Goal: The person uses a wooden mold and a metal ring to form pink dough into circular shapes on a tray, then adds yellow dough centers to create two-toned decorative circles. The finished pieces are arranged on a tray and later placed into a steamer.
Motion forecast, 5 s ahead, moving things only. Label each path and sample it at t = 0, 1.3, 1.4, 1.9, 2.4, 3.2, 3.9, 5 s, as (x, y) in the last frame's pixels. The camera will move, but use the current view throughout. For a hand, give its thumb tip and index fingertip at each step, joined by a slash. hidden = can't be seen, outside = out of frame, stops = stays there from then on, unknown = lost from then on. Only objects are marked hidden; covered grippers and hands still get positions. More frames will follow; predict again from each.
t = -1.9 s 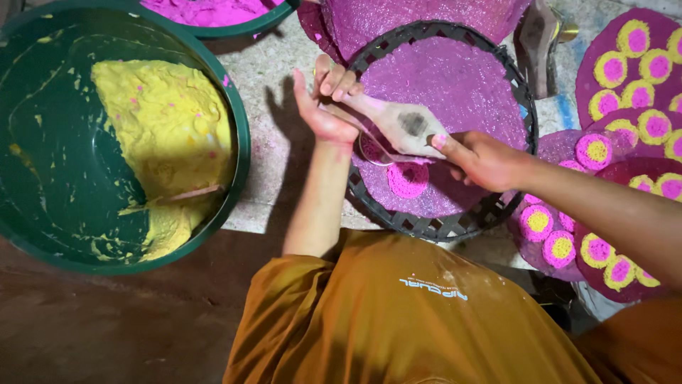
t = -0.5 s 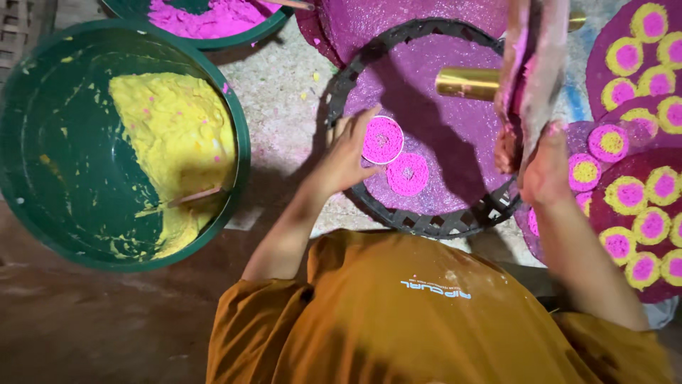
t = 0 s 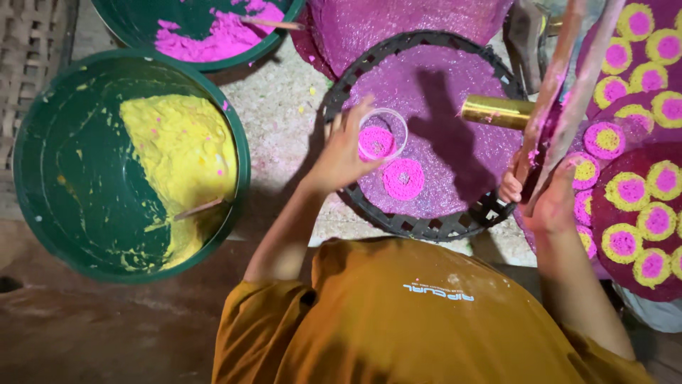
wooden dough press with brass nozzle: (554, 115) (328, 243) (323, 223) (154, 184) (121, 79) outside (101, 92) (166, 85)
thin metal ring: (383, 134) (382, 84) stops
wooden spatula for pink dough: (272, 23) (272, 23) (272, 23) (272, 23) (272, 23) (224, 47) (186, 79) (261, 106)
left hand: (385, 163)/(368, 94) (312, 272)/(318, 279) (308, 256)/(314, 262) (194, 221)/(196, 214) (140, 114)/(157, 109) outside (126, 104)/(121, 64) (122, 67)/(178, 89)
right hand: (581, 163)/(516, 168) (446, 176)/(444, 167) (397, 149)/(389, 145) (210, 207)/(171, 213) (121, 19)/outside (209, 35)/(200, 34) (91, 106)/(68, 91) (255, 120)/(255, 103)

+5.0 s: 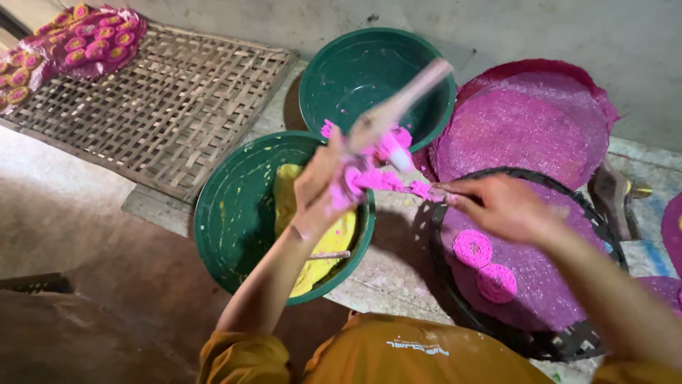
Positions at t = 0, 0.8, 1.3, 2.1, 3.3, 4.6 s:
wooden dough press with brass nozzle: (362, 160) (347, 197) (298, 145) (281, 135) (439, 231) outside
wooden spatula for pink dough: (432, 192) (430, 212) (353, 186) (405, 138) (436, 151) (436, 151)
black woven tray with purple liner: (530, 261) (530, 261) (530, 261) (530, 261) (530, 261) (576, 259)
left hand: (346, 142)/(362, 165) (357, 217)/(360, 179) (313, 164)/(303, 145) (277, 182)/(282, 150) (429, 265)/(436, 230) (488, 249)/(474, 223)
right hand: (445, 201)/(439, 188) (378, 219)/(376, 211) (357, 202)/(348, 179) (408, 146)/(396, 128) (535, 222)/(579, 176) outside

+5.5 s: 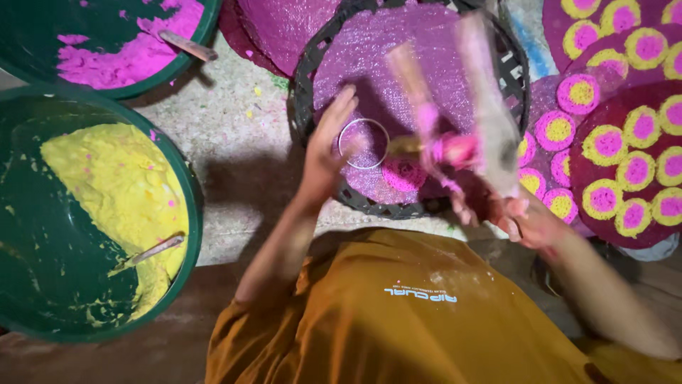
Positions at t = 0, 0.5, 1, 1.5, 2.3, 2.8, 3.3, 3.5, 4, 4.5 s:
wooden dough press with brass nozzle: (464, 144) (415, 124) (401, 117) (377, 107) (393, 86) (462, 70) (492, 70) (459, 67) (358, 59) (366, 45)
thin metal ring: (363, 143) (363, 143) (363, 143) (363, 143) (363, 143) (360, 133) (360, 82) (351, 86) stops
left hand: (376, 137)/(365, 88) (309, 70)/(323, 51) (308, 64)/(315, 63) (276, 44)/(291, 49) (326, 80)/(362, 92) (372, 163)/(351, 96) (367, 114)/(341, 38) (371, 79)/(338, 22) (233, 6)/(276, 17) outside/(287, 13)
right hand: (513, 209)/(457, 181) (474, 134)/(461, 176) (443, 130)/(460, 170) (421, 130)/(427, 151) (440, 113)/(434, 125) (501, 123)/(465, 116) (527, 130)/(499, 143) (502, 115)/(465, 122) (402, 63)/(420, 100) (399, 53)/(411, 60)

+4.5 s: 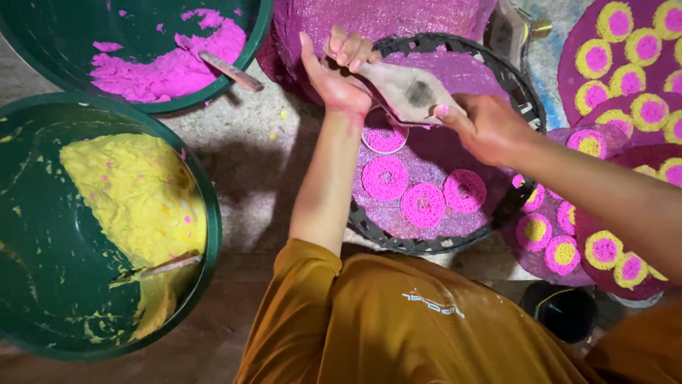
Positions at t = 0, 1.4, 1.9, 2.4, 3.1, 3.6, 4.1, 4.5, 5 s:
wooden dough press with brass nozzle: (405, 94) (474, 81) (551, 118) (479, 361) (186, 351) (52, 260) outside outside outside
thin metal ring: (385, 131) (379, 134) (398, 98) (397, 86) stops
wooden spatula for pink dough: (230, 70) (230, 70) (230, 70) (230, 70) (230, 70) (230, 70) (195, 77) (220, 66) (177, 88)
left hand: (300, 34)/(333, 55) (375, 149)/(366, 89) (418, 132)/(402, 47) (478, 360)/(473, 354) outside/(212, 361) (134, 274)/(139, 261) outside (5, 53)/outside (6, 62)/outside
right hand: (439, 108)/(444, 111) (508, 118)/(478, 111) (574, 168)/(527, 165) (530, 330)/(545, 301) (374, 324)/(358, 296) (97, 274)/outside (144, 89)/(153, 74) (169, 65)/(172, 70) (128, 98)/(140, 97)

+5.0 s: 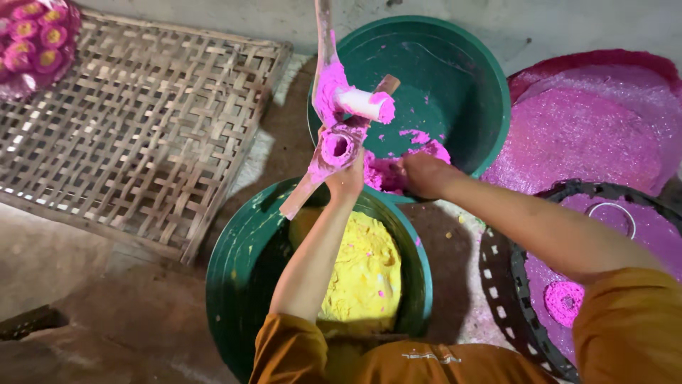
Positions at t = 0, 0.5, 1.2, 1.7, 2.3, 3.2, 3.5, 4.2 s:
wooden dough press with brass nozzle: (339, 126) (268, 131) (388, 264) (365, 266) (373, 280) (382, 282) (310, 270) (340, 233)
wooden spatula for pink dough: (396, 169) (428, 168) (497, 267) (512, 276) (541, 287) (496, 281) (475, 267) (400, 254)
left hand: (359, 144)/(336, 125) (300, 149)/(289, 141) (398, 281)/(387, 250) (377, 290)/(364, 255) (381, 294)/(366, 256) (391, 297)/(373, 259) (314, 272)/(344, 251) (356, 240)/(293, 212)
right hand: (399, 177)/(403, 177) (439, 188)/(426, 178) (481, 337)/(467, 324) (496, 355)/(473, 336) (515, 373)/(485, 347) (456, 356)/(448, 340) (500, 336)/(466, 307) (418, 293)/(406, 267)

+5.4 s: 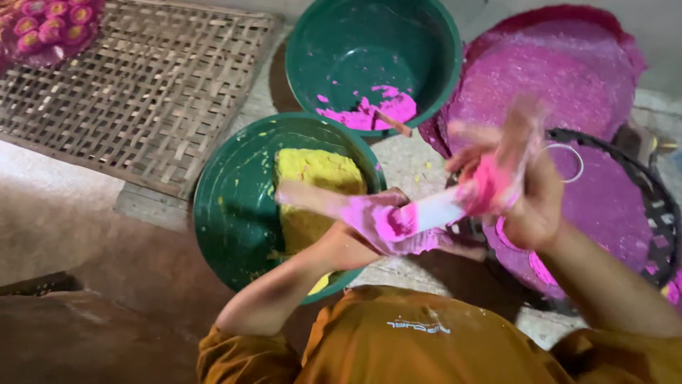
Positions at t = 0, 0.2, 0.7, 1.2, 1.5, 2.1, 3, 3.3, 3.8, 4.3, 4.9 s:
wooden dough press with brass nozzle: (421, 215) (463, 283) (611, 259) outside outside outside (589, 232) (591, 188) (566, 185) (558, 180) (653, 167)
thin metal ring: (562, 163) (562, 163) (562, 163) (562, 163) (562, 163) (533, 190) (533, 202) stops
black woven tray with purple liner: (575, 219) (575, 219) (575, 219) (575, 221) (602, 209) (585, 192) stops
left hand: (417, 248)/(413, 217) (472, 304)/(470, 278) (561, 269)/(586, 230) (482, 190)/(483, 172) (519, 238)/(488, 207) (530, 211)/(532, 207) (516, 144)/(563, 129) (508, 127)/(524, 123) (488, 133)/(502, 137) (486, 117)/(500, 127) (540, 195)/(527, 154)
right hand: (488, 192)/(480, 129) (504, 305)/(515, 284) (640, 341)/(604, 276) outside outside outside/(676, 283) (653, 257)/(587, 281) (640, 211)/(607, 246) (612, 207)/(610, 252) (594, 207)/(594, 241) outside/(652, 216)

